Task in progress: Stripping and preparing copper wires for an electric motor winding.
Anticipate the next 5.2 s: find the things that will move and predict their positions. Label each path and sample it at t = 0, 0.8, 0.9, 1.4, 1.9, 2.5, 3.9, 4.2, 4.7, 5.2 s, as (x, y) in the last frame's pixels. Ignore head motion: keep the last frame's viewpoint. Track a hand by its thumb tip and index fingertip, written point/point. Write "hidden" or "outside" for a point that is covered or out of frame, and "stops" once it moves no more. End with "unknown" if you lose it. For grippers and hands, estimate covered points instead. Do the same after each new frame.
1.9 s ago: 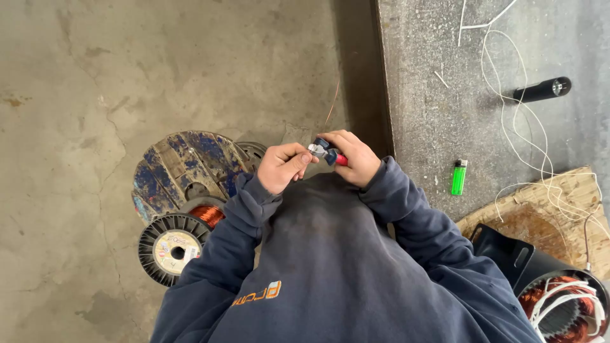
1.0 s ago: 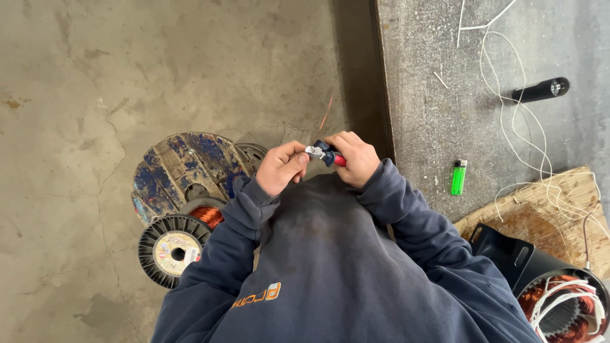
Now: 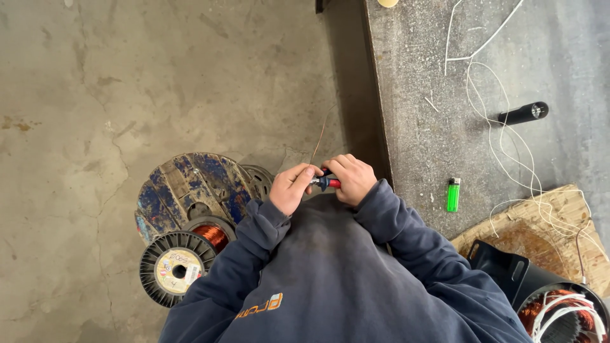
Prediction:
red and blue cutting pliers: (326, 181) (329, 170) (340, 158) (421, 112) (483, 94) stops
short piece of copper wire: (317, 145) (297, 142) (287, 125) (293, 107) (312, 118) (347, 113) hidden hidden hidden hidden
left hand: (310, 170)/(320, 175) (301, 162)/(310, 170) (300, 162)/(308, 169) (302, 166)/(309, 174) (315, 174)/(320, 180) (317, 178)/(317, 194) (341, 178)/(339, 194) (331, 175)/(333, 190) (303, 243)/(307, 249) (194, 261)/(195, 265)
right hand: (336, 181)/(325, 168) (343, 178)/(333, 162) (353, 165)/(348, 150) (412, 120)/(435, 108) (331, 168)/(326, 158) (334, 148)/(329, 151) (478, 110)/(475, 111) (376, 164)/(374, 148) (277, 211)/(277, 207) (284, 192)/(288, 193)

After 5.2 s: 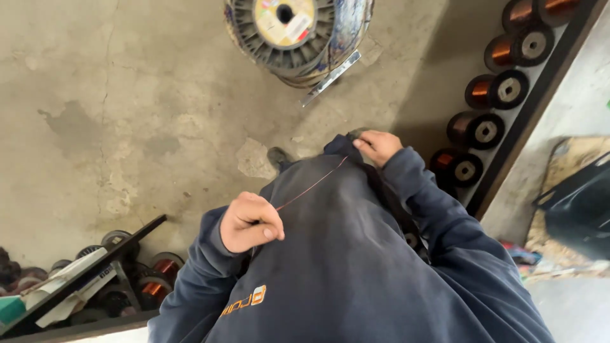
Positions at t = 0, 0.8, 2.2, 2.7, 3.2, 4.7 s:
left hand: (275, 236)/(276, 238) (170, 151)/(180, 152) (163, 266)/(168, 259) unknown
right hand: (356, 143)/(358, 143) (330, 176)/(339, 174) (324, 178)/(328, 172) (380, 155)/(378, 155) (408, 97)/(413, 89) (344, 127)/(349, 126)

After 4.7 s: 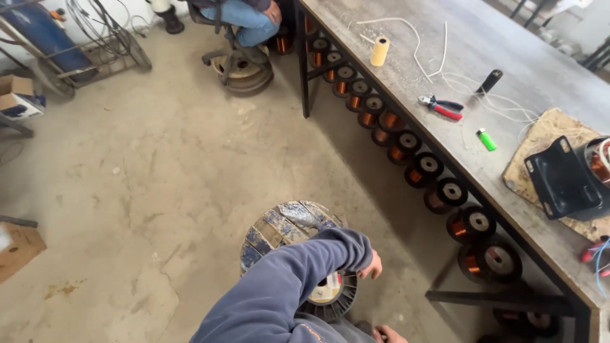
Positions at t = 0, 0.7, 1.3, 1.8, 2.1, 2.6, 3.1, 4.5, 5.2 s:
black spool of copper wire with yellow label: (327, 292) (327, 292) (327, 292) (327, 292) (327, 292) (281, 277) (288, 279) (295, 269) outside
left hand: (361, 276)/(374, 278) (385, 273)/(371, 276) (390, 272)/(378, 271) (387, 273)/(377, 275) (379, 291)/(374, 291) (347, 307)/(340, 305) (340, 311)/(337, 311) (340, 300)/(335, 299) outside/(330, 342)
right hand: (373, 327)/(376, 324) (370, 282)/(367, 282) (372, 276)/(367, 276) (375, 276)/(371, 277) (368, 290)/(366, 288) (342, 310)/(339, 312) (338, 326)/(334, 326) (370, 303)/(369, 308) (292, 302)/(292, 298)

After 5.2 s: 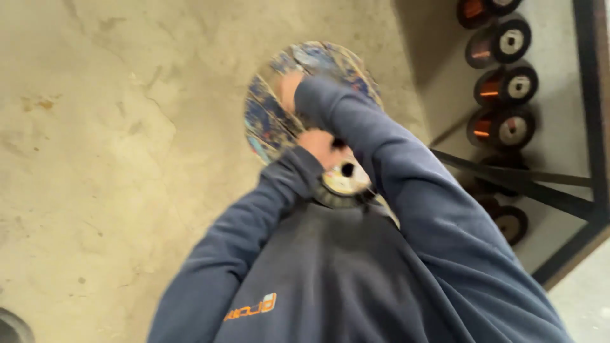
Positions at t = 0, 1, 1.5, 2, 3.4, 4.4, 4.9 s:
black spool of copper wire with yellow label: (345, 171) (462, 193) (480, 135) (481, 114) (418, 127) (514, 116) hidden
worn blue round wooden swivel stool: (311, 105) (311, 105) (311, 105) (311, 105) (311, 105) (254, 201) (264, 140)
left hand: (350, 151)/(332, 144) (326, 132)/(326, 124) (323, 148)/(327, 152) (262, 115)/(269, 123) unknown
right hand: (288, 104)/(287, 98) (409, 123)/(415, 96) (454, 86)/(444, 84) (449, 90)/(429, 75) (425, 147)/(418, 140) (346, 157)/(343, 154) (410, 149)/(410, 142)

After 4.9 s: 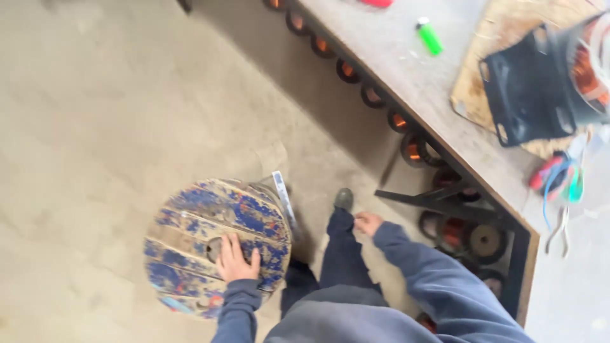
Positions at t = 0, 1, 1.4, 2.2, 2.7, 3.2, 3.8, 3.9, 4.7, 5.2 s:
short piece of copper wire: hidden hidden hidden hidden (324, 79) (346, 74) (344, 83) (341, 89) (332, 90) (337, 86)
worn blue round wooden swivel stool: (217, 247) (212, 300) stops
left hand: (256, 250)/(232, 234) (331, 129)/(331, 126) (320, 51)/(322, 42) (313, 98)/(325, 87) (308, 75)/(310, 67) (329, 71)/(332, 55) (327, 72)/(335, 77) (330, 79)/(337, 87) (329, 71)/(341, 71) (332, 81)/(341, 82)
right hand: (355, 221)/(352, 217) (406, 158)/(393, 149) (349, 105)/(344, 91) (346, 111)/(335, 99) (346, 87)/(343, 77) (347, 82)/(346, 83) (367, 85)/(362, 87) (358, 87)/(351, 92) (332, 112)/(334, 113) (342, 96)/(340, 113)

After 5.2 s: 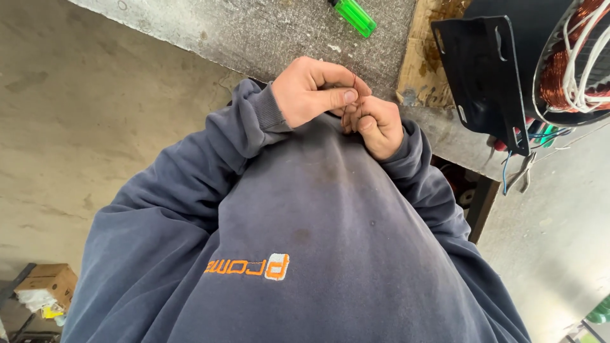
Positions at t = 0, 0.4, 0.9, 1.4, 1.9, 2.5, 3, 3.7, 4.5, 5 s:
short piece of copper wire: (357, 95) (354, 80) (352, 88) (355, 73) (358, 90) (357, 87) (344, 88) (355, 96) (376, 78) (385, 59)
left hand: (352, 94)/(365, 91) (348, 81)/(369, 63) (347, 71)/(366, 67) (347, 78)/(362, 71) (351, 93)/(361, 90) (345, 92)/(357, 93) (332, 88)/(345, 91) (328, 109)/(342, 108) (338, 108)/(346, 107) (346, 113)/(360, 83)
right hand: (365, 122)/(355, 127) (339, 121)/(336, 123) (328, 121)/(320, 114) (358, 100)/(360, 80) (362, 92)/(368, 81) (357, 87)/(365, 74) (355, 84)/(355, 79) (375, 77)/(382, 79) (411, 50)/(416, 48) (418, 36)/(421, 41)

